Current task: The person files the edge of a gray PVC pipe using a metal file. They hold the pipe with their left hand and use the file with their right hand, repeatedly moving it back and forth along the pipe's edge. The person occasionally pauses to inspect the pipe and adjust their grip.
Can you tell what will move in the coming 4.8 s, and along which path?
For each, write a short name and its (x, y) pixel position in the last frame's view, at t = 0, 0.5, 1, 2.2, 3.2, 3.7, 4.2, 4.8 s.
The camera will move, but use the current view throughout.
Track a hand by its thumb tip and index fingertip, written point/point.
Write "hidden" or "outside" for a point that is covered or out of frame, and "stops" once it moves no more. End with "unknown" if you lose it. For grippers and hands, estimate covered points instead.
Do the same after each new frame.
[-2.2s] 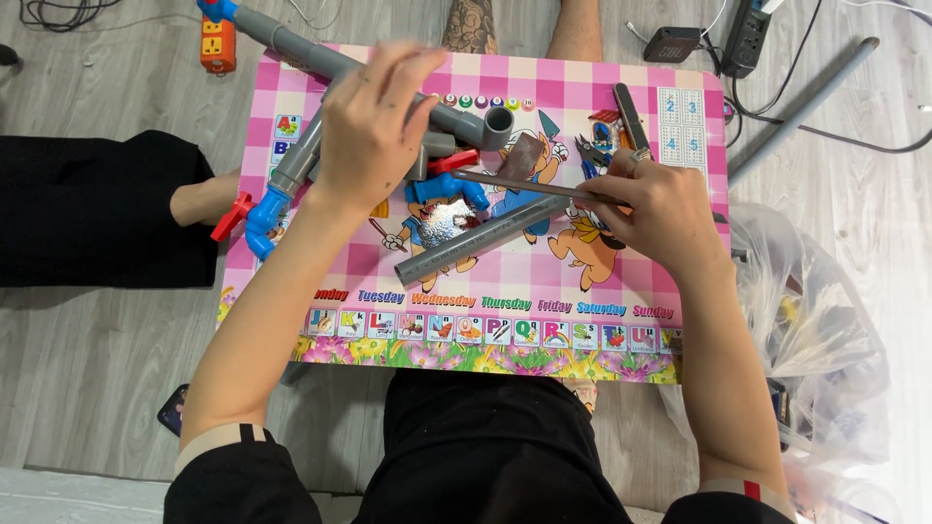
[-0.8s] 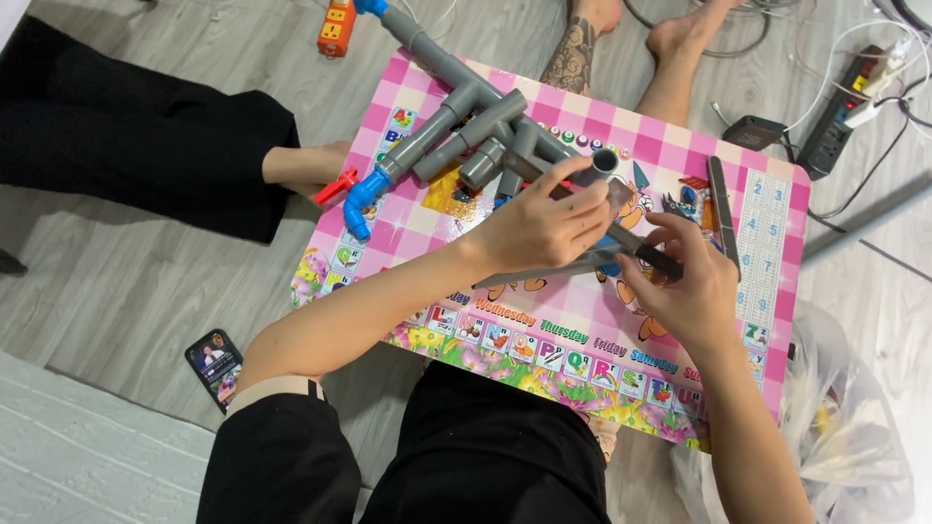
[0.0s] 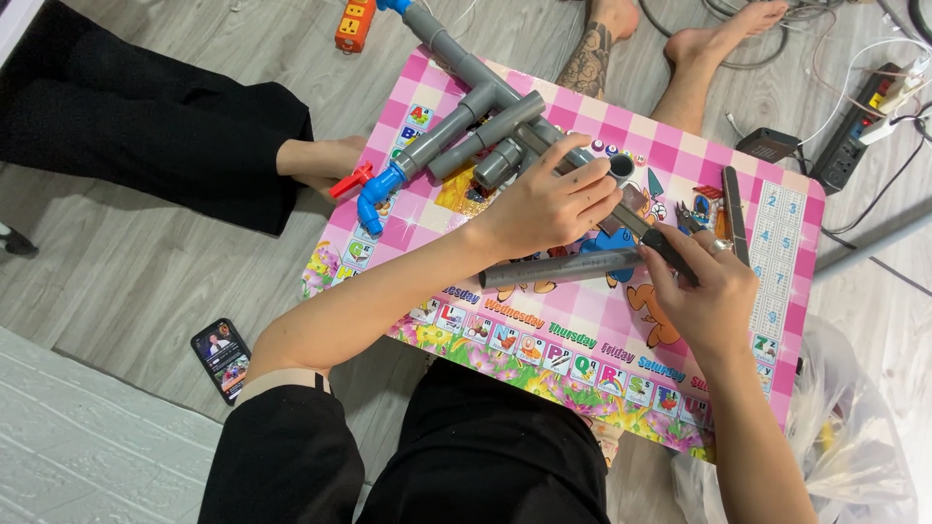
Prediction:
long thin metal file with black handle: (629, 220) (630, 221) (648, 238) (685, 224) (748, 211) (710, 210) (706, 213) (710, 203)
short straight gray PVC pipe: (562, 268) (562, 268) (562, 268) (562, 268) (562, 268) (562, 268) (562, 268) (584, 289)
left hand: (617, 185)/(609, 192) (596, 193)/(612, 186) (593, 206)/(586, 210) (556, 158)/(554, 169) (574, 170)/(575, 167) (598, 182)/(598, 178) (619, 214)/(597, 216) (612, 311)/(605, 269)
right hand: (648, 245)/(660, 228) (653, 247)/(664, 223) (665, 245)/(663, 233) (705, 234)/(716, 221) (761, 234)/(777, 220) (747, 242)/(749, 233) (734, 242)/(739, 236) (734, 240)/(735, 233)

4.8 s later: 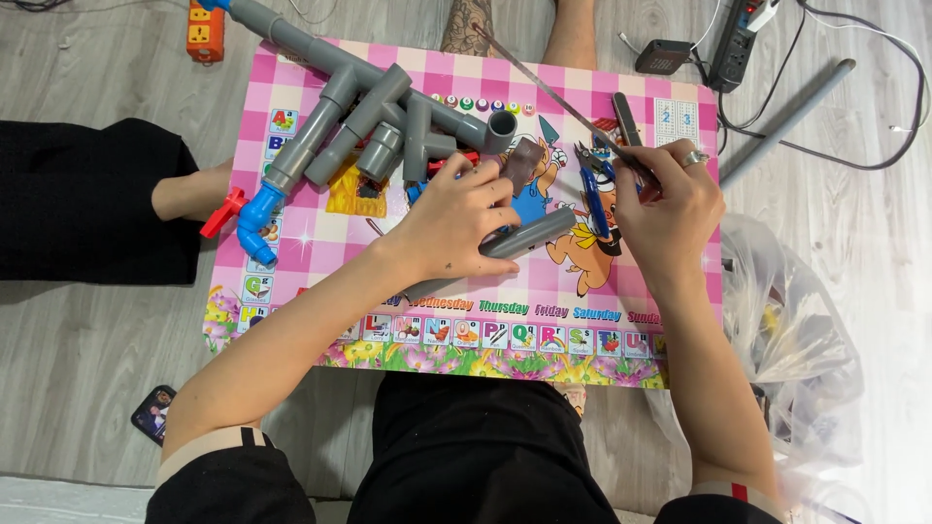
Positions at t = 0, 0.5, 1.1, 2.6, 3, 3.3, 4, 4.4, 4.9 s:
long thin metal file with black handle: (594, 128) (592, 133) (629, 177) (586, 261) (580, 250) (584, 258) (580, 255) (581, 272) (592, 272)
short straight gray PVC pipe: (498, 249) (506, 195) (509, 251) (516, 251) (517, 247) (516, 250) (518, 251) (519, 241) (522, 248)
left hand: (526, 266)/(509, 223) (515, 206)/(502, 188) (532, 248)/(516, 234) (543, 248)/(525, 226) stops
right hand: (626, 160)/(624, 153) (613, 164)/(595, 155) (653, 227)/(655, 221) (609, 296)/(606, 297) (604, 293)/(600, 289) (608, 295)/(604, 298) (606, 297)/(600, 297) (609, 317)/(604, 316) (616, 310)/(613, 309)

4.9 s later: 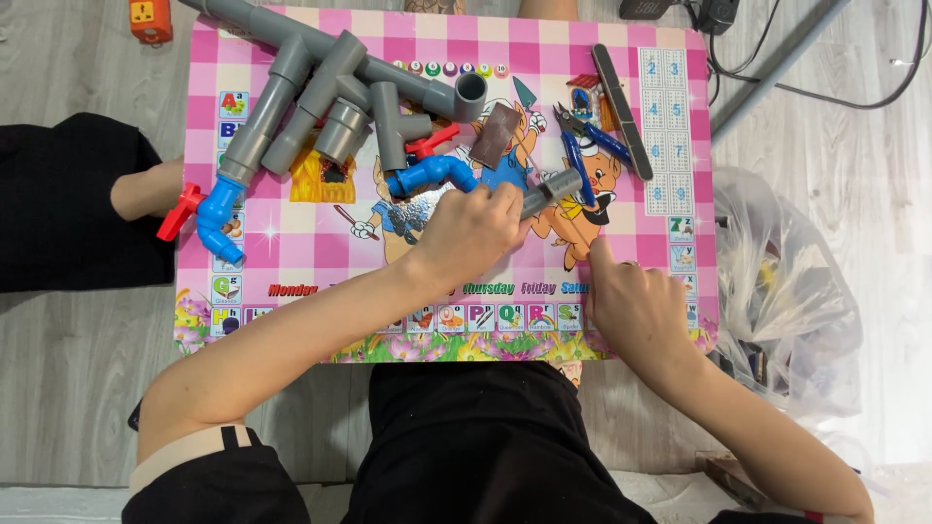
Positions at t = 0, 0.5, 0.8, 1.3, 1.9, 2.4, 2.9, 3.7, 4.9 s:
long thin metal file with black handle: (580, 236) (577, 233) (574, 227) (572, 220) (584, 232) (570, 214) (586, 247) (565, 214) (566, 226)
right hand: (607, 274)/(604, 273) (605, 276)/(601, 275) (591, 268)/(599, 269) (597, 260)/(598, 260) (622, 282)/(616, 276) (601, 260)/(597, 254) (626, 292)/(618, 293) (594, 253)/(588, 253) (596, 265)/(592, 263)

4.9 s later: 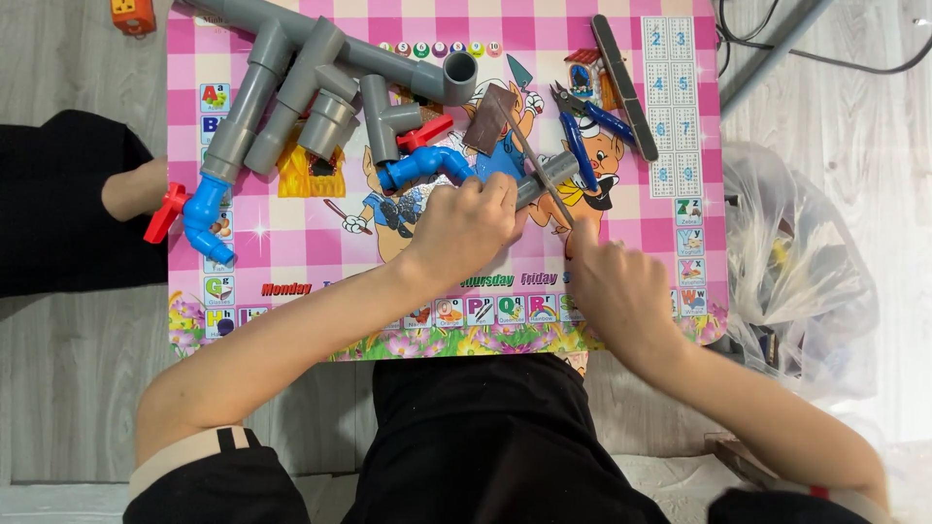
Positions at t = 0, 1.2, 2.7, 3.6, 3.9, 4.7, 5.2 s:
long thin metal file with black handle: (564, 213) (580, 227) (564, 203) (559, 205) (560, 206) (563, 209) (555, 202)
short straight gray PVC pipe: (501, 202) (506, 214) (505, 210) (503, 210) (502, 209) (504, 214) (488, 219)
left hand: (526, 202)/(496, 187) (518, 206)/(500, 195) (518, 206)/(500, 196) (510, 205)/(495, 206) (507, 205)/(493, 205) (524, 207)/(500, 196) (511, 215)/(488, 188)
right hand: (595, 254)/(591, 251) (622, 278)/(611, 269) (591, 255)/(588, 248) (586, 253)/(584, 250) (589, 249)/(584, 246) (585, 247)/(585, 253) (570, 245)/(586, 248)

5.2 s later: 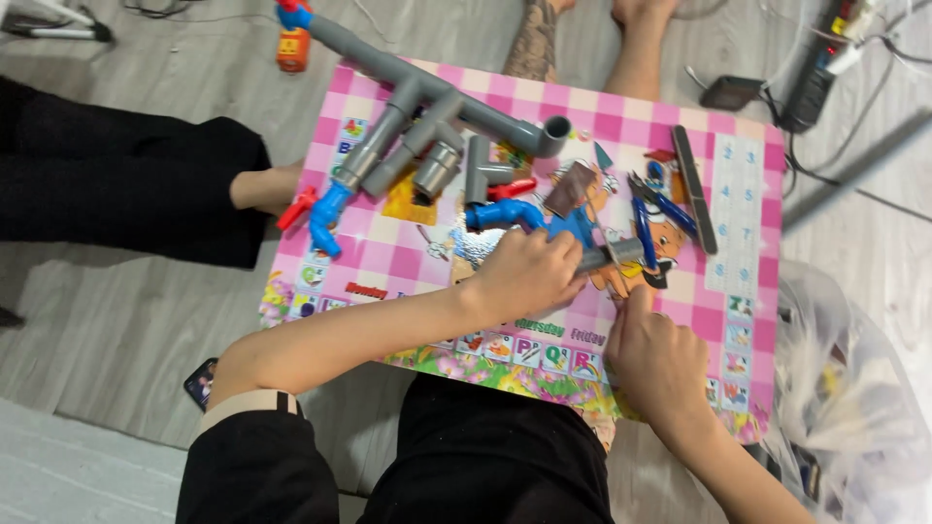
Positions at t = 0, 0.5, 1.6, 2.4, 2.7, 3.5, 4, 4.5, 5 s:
long thin metal file with black handle: (620, 274) (625, 266) (631, 272) (624, 263) (624, 264) (619, 268) (632, 288) (629, 277) (634, 275)
short straight gray PVC pipe: (561, 272) (563, 257) (563, 260) (563, 260) (563, 260) (563, 260) (566, 260) (573, 259) (579, 264)
left hand: (581, 274)/(568, 246) (576, 267)/(572, 232) (433, 413)/(462, 387) (506, 468)/(551, 419) (411, 364)/(427, 334) (438, 451)/(448, 440) (585, 269)/(572, 250) (608, 261)/(592, 248) (614, 267)/(586, 255)
right hand: (626, 314)/(640, 321) (632, 290)/(644, 306) (621, 296)/(649, 304) (617, 291)/(646, 299) (617, 289)/(644, 299) (624, 289)/(639, 303) (641, 320)/(647, 308) (643, 312)/(647, 316) (659, 322)/(652, 317)

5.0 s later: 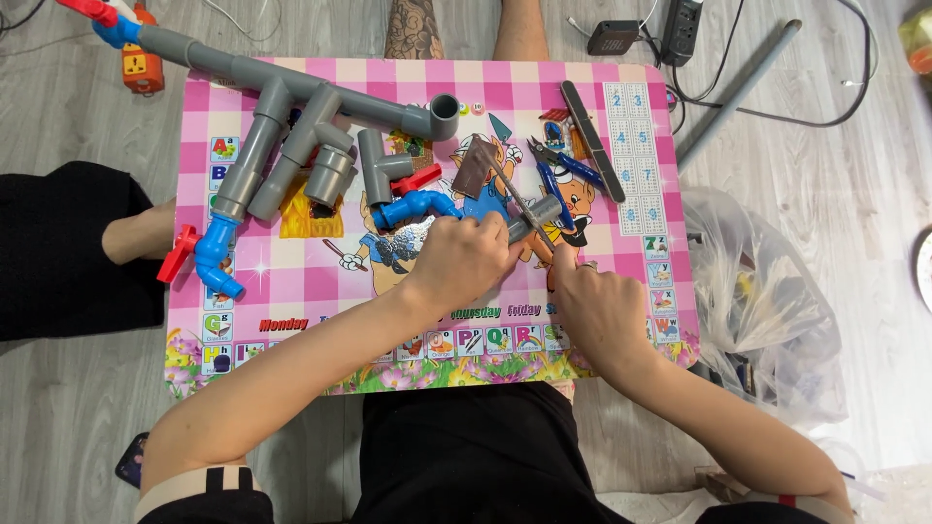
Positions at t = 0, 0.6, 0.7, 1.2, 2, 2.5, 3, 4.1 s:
long thin metal file with black handle: (545, 239) (540, 245) (543, 244) (543, 244) (562, 199) (526, 152) (479, 205) (488, 211)
short straight gray PVC pipe: (485, 246) (474, 237) (476, 237) (475, 238) (460, 234) (439, 262) stops
left hand: (520, 240)/(490, 234) (508, 233)/(477, 224) (508, 233)/(477, 224) (509, 234)/(481, 218) (497, 224)/(467, 217) (455, 170)/(455, 161) (456, 202)/(459, 200) (439, 163)/(444, 159)
right hand: (579, 279)/(572, 276) (571, 291)/(567, 289) (571, 289)/(570, 288) (565, 281)/(567, 285) (573, 233)/(574, 252) (540, 155)/(516, 192) (506, 198)/(498, 242) (508, 203)/(510, 249)

